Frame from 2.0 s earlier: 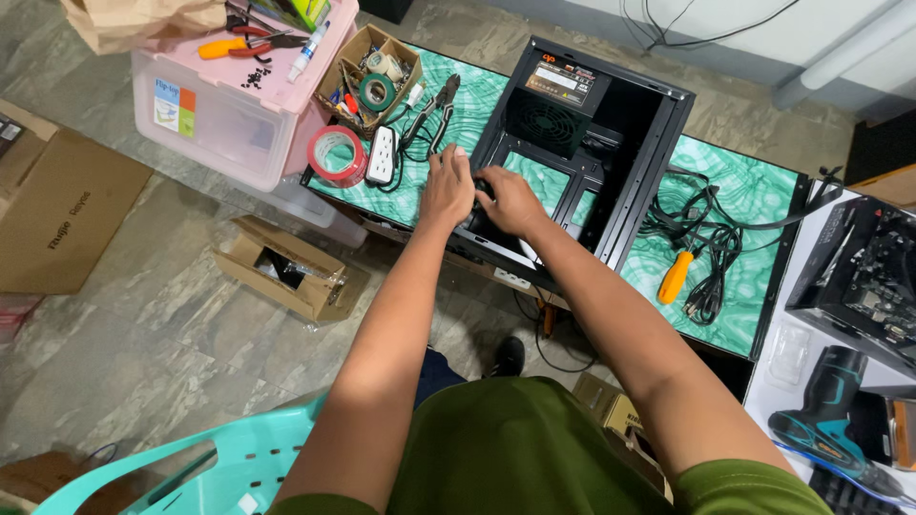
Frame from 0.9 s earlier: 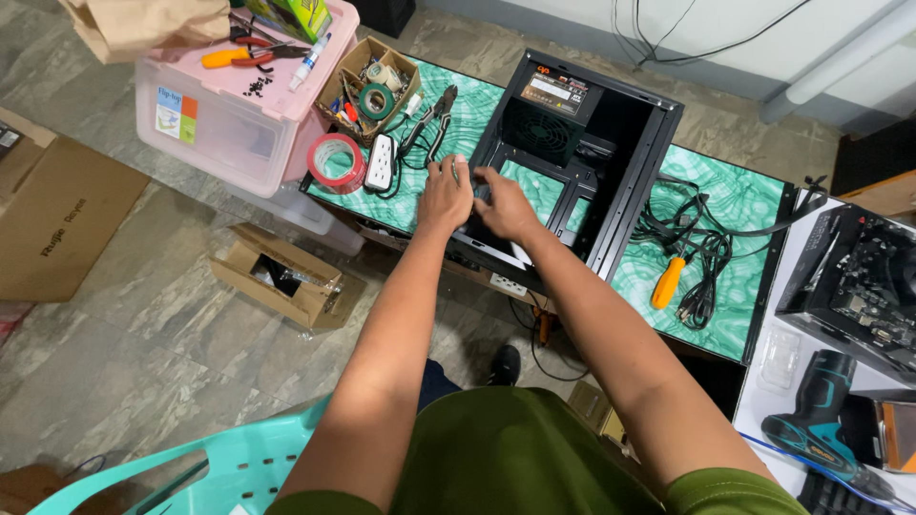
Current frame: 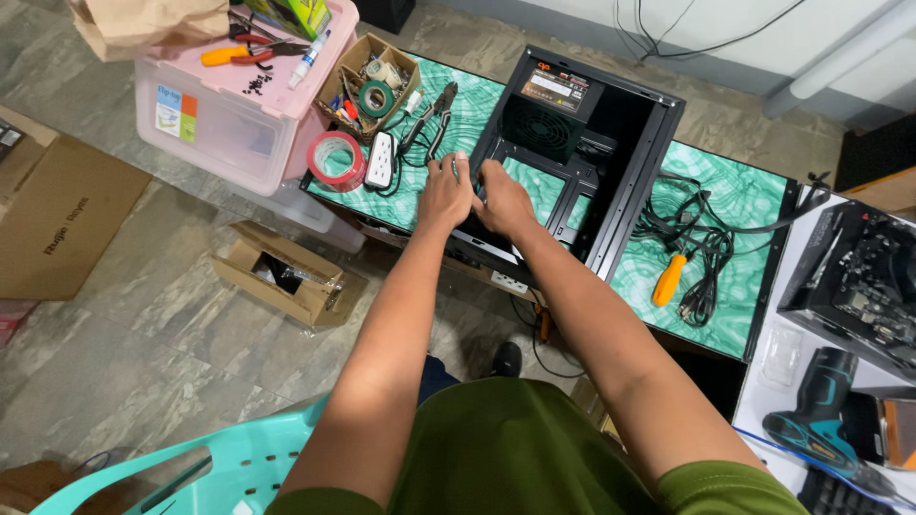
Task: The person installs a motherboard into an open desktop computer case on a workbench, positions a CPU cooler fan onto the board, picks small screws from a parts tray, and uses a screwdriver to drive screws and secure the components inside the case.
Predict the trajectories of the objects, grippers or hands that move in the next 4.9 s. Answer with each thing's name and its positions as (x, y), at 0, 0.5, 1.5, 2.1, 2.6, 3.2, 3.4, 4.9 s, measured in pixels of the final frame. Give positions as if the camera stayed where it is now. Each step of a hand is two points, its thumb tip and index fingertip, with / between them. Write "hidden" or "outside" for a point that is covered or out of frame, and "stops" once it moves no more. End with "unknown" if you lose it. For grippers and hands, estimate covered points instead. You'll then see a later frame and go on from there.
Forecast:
left hand: (461, 155)/(455, 156) (463, 155)/(457, 158) (463, 155)/(457, 161) (464, 154)/(458, 161) (463, 154)/(456, 161) (463, 154)/(457, 163) (463, 155)/(459, 165) (562, 185)/(572, 156)
right hand: (473, 199)/(484, 181) (471, 198)/(482, 166) (476, 200)/(485, 167) (474, 197)/(477, 173) (476, 205)/(474, 179) (474, 199)/(475, 176) (476, 202)/(476, 178) (573, 277)/(589, 263)

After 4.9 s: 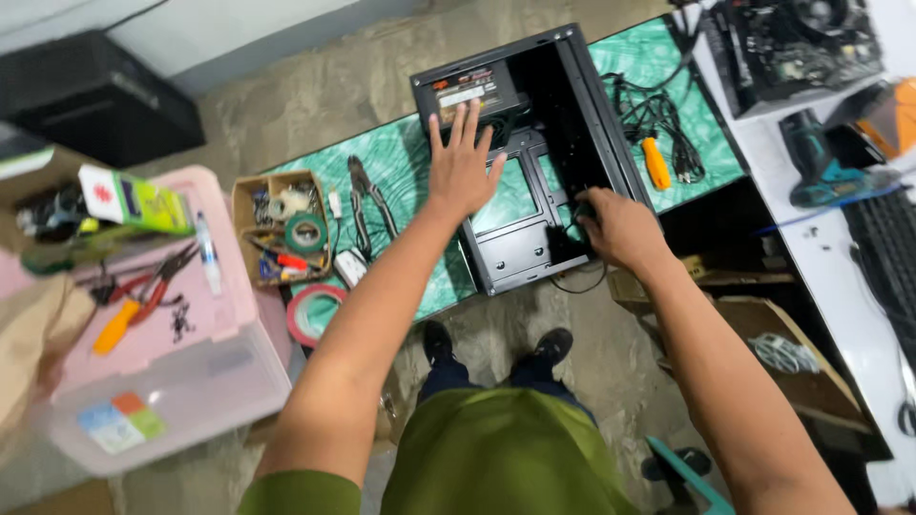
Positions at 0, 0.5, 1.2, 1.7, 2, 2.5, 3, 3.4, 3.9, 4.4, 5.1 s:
left hand: (503, 157)/(487, 128) (523, 174)/(498, 138) (515, 165)/(490, 137) (490, 190)/(465, 159) (451, 186)/(434, 160) (451, 184)/(444, 163) (491, 183)/(479, 171) (504, 187)/(492, 178) (505, 188)/(493, 175) (499, 186)/(488, 174) (495, 189)/(486, 175)
right hand: (581, 219)/(581, 198) (604, 243)/(607, 222) (574, 238)/(590, 227) (550, 220)/(566, 216) (528, 208)/(526, 205) (534, 200)/(537, 197) (561, 197)/(560, 199) (560, 207)/(578, 210) (559, 219)/(579, 193) (579, 206)/(578, 208) (582, 204)/(576, 203)

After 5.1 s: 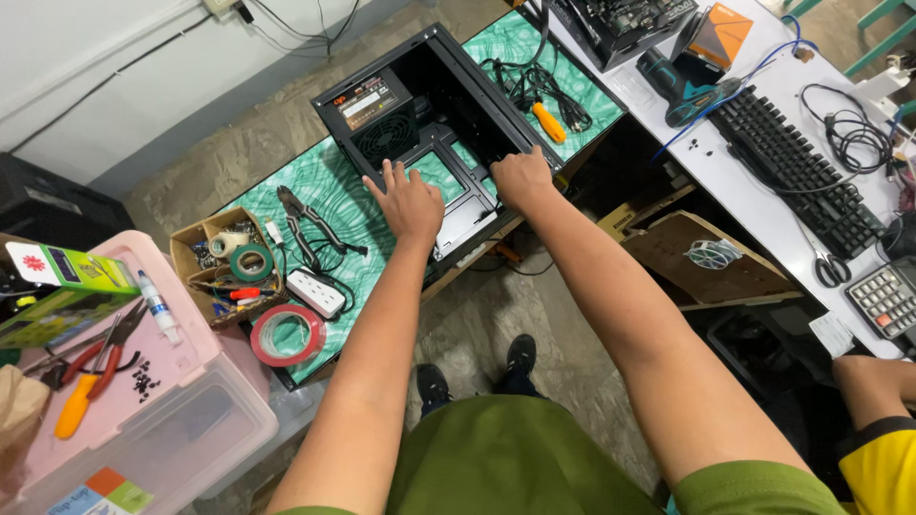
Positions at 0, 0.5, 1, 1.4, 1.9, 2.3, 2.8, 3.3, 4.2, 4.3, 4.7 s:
left hand: (425, 186)/(414, 178) (427, 187)/(416, 178) (429, 186)/(418, 178) (434, 184)/(423, 178) (439, 183)/(425, 175) (437, 183)/(426, 176) (441, 186)/(427, 177) (408, 195)/(384, 170) (376, 261)/(349, 264) (373, 269)/(349, 283) (385, 299)/(357, 329)
right hand: (507, 179)/(502, 181) (509, 189)/(512, 187) (500, 195)/(511, 178) (503, 194)/(521, 181) (499, 181)/(504, 164) (498, 179)/(504, 163) (493, 176)/(504, 162) (447, 193)/(446, 172) (398, 233)/(378, 223) (394, 236)/(373, 229) (394, 251)/(371, 248)

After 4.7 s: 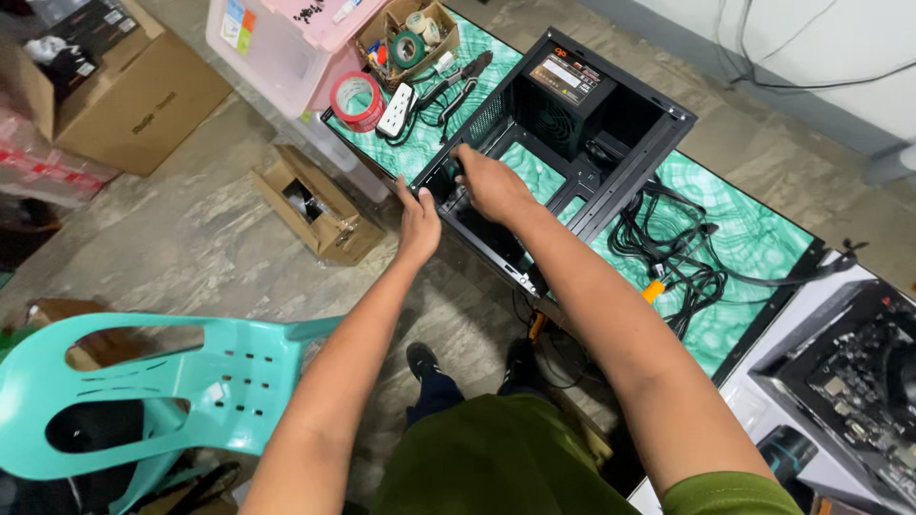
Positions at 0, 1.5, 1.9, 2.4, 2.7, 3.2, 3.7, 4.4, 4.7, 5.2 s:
left hand: (422, 186)/(397, 172) (433, 180)/(413, 171) (444, 178)/(421, 169) (455, 174)/(429, 167) (460, 174)/(432, 167) stops
right hand: (460, 177)/(456, 155) (435, 187)/(449, 162) (439, 186)/(450, 164) (446, 183)/(457, 166) (452, 185)/(467, 164) (454, 182)/(464, 158) (451, 178)/(474, 163) (451, 180)/(464, 160) stops

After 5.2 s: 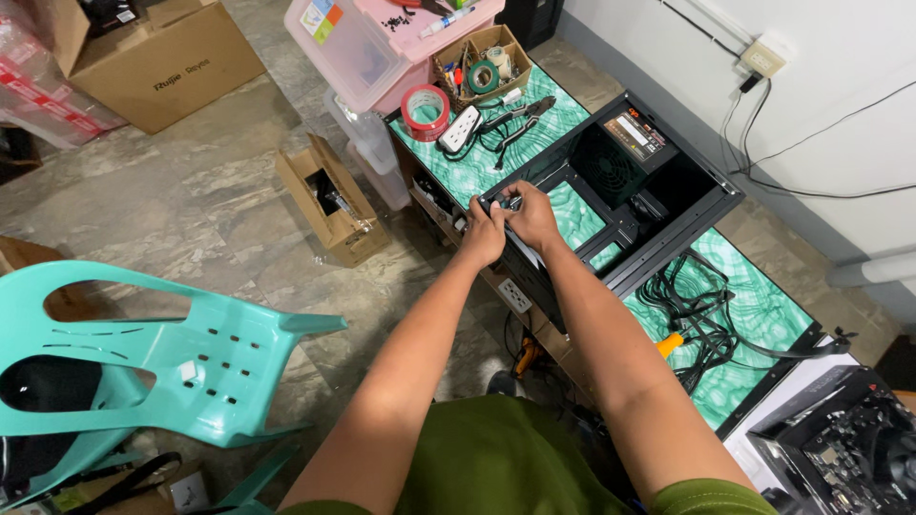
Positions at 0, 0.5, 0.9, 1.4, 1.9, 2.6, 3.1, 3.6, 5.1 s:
left hand: (500, 199)/(473, 189) (497, 200)/(471, 189) (498, 201)/(472, 190) (498, 199)/(472, 189) (499, 200)/(473, 189) (513, 203)/(487, 193) (527, 208)/(502, 194) (522, 213)/(491, 198) (568, 225)/(584, 199)
right hand: (490, 203)/(503, 187) (488, 204)/(500, 189) (491, 204)/(500, 185) (492, 205)/(501, 185) (491, 204)/(504, 186) (501, 202)/(512, 190) (514, 209)/(525, 196) (508, 214)/(522, 202) (592, 303)/(598, 290)

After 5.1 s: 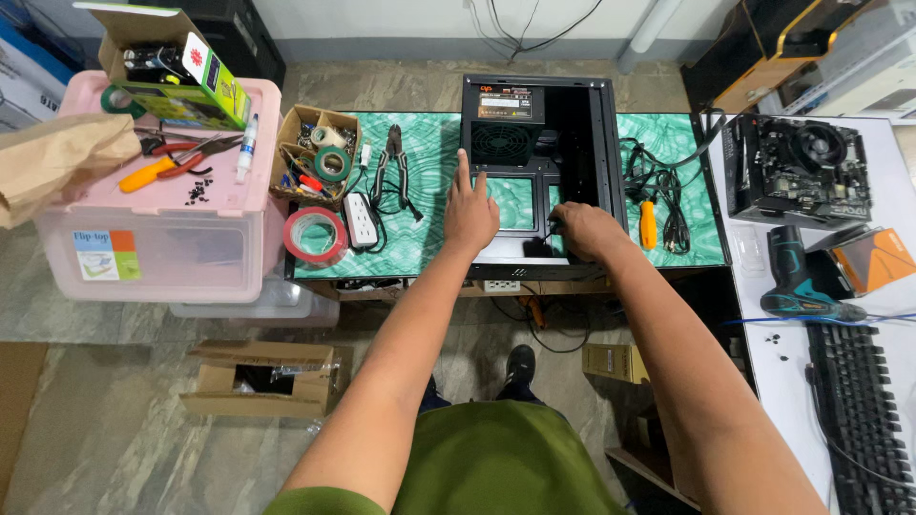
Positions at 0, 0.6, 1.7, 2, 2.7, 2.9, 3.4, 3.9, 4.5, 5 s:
black motherboard with CPU cooler fan: (809, 166) (809, 166) (809, 166) (809, 166) (809, 166) (809, 166) (809, 166) (809, 166) (785, 172) (790, 175)
left hand: (491, 199)/(480, 170) (473, 204)/(463, 174) (367, 211)/(362, 202) (376, 187)/(374, 185) (725, 183)/(752, 149) (746, 209)/(773, 179) (714, 218)/(735, 191) (681, 210)/(702, 182) (691, 210)/(708, 180) (672, 209)/(689, 179)
right hand: (562, 233)/(554, 219) (542, 224)/(542, 211) (513, 210)/(517, 200) (531, 203)/(532, 198) (743, 184)/(761, 161) (765, 208)/(781, 186) (763, 199)/(752, 153) (746, 186)/(719, 147) (717, 198)/(742, 140) (745, 204)/(731, 140)

